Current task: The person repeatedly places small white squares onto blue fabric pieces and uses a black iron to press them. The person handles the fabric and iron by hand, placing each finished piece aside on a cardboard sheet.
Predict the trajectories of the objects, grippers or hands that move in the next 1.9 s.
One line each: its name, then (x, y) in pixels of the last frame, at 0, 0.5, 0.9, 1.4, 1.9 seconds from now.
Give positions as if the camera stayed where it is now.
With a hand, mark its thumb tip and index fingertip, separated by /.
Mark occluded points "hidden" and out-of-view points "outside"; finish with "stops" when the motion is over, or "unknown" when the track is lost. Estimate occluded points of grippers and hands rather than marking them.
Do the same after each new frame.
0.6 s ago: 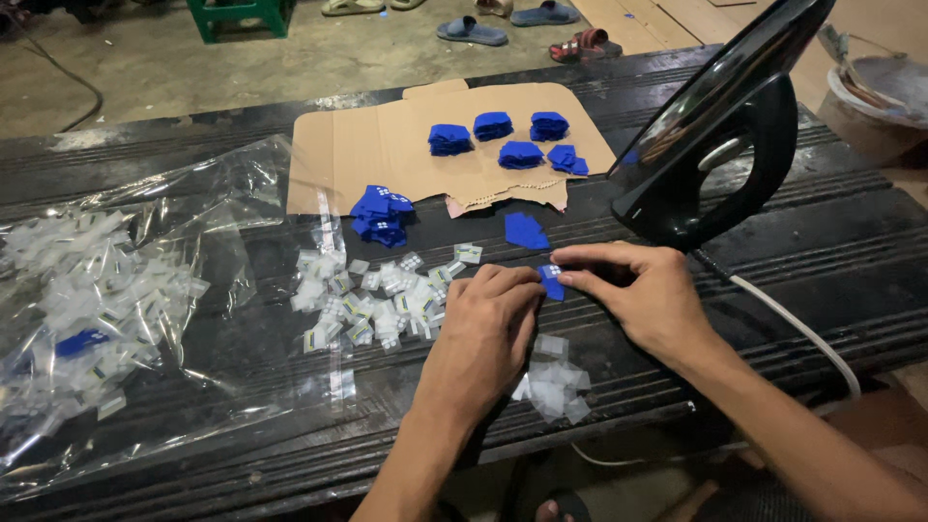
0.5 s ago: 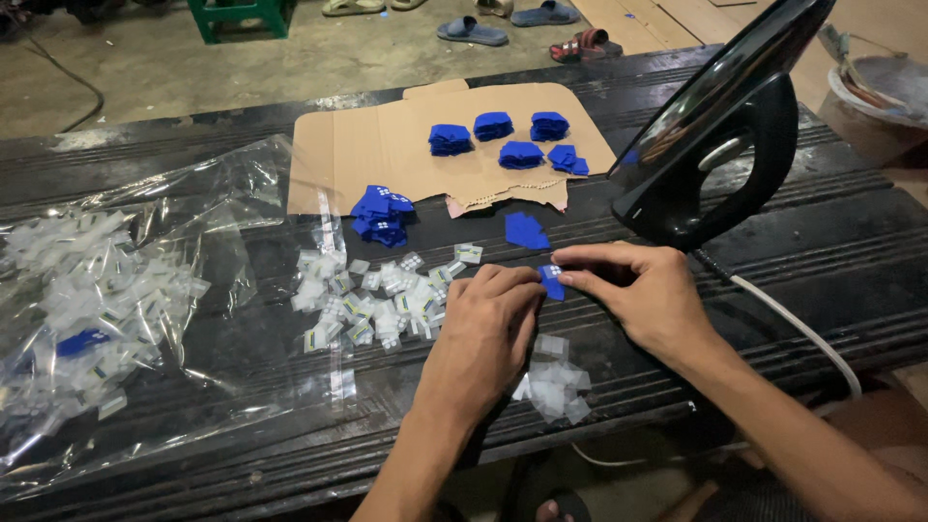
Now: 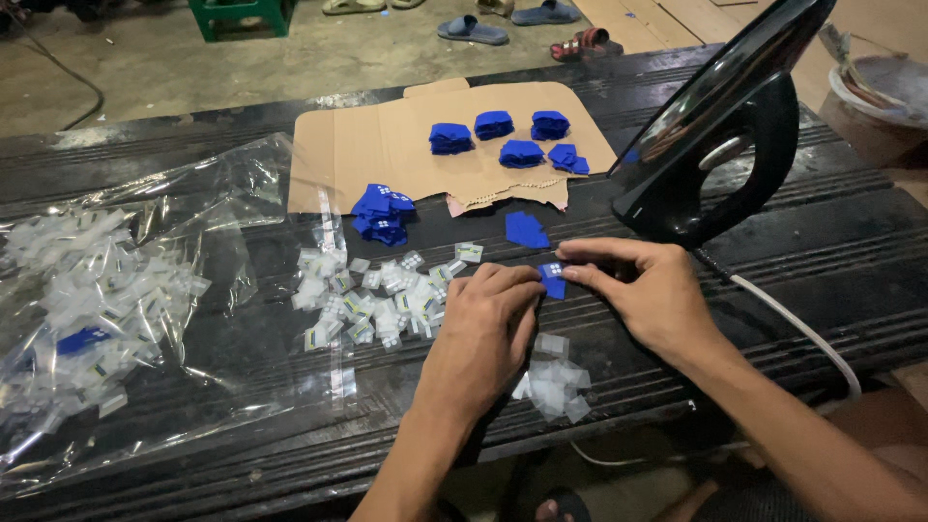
black clothes iron: (716, 136) (716, 136) (719, 132) (727, 117) (699, 221)
right hand: (565, 266)/(557, 239) (606, 234)/(602, 221) (738, 140)/(799, 160) (753, 67)/(784, 75) (661, 203)/(694, 172)

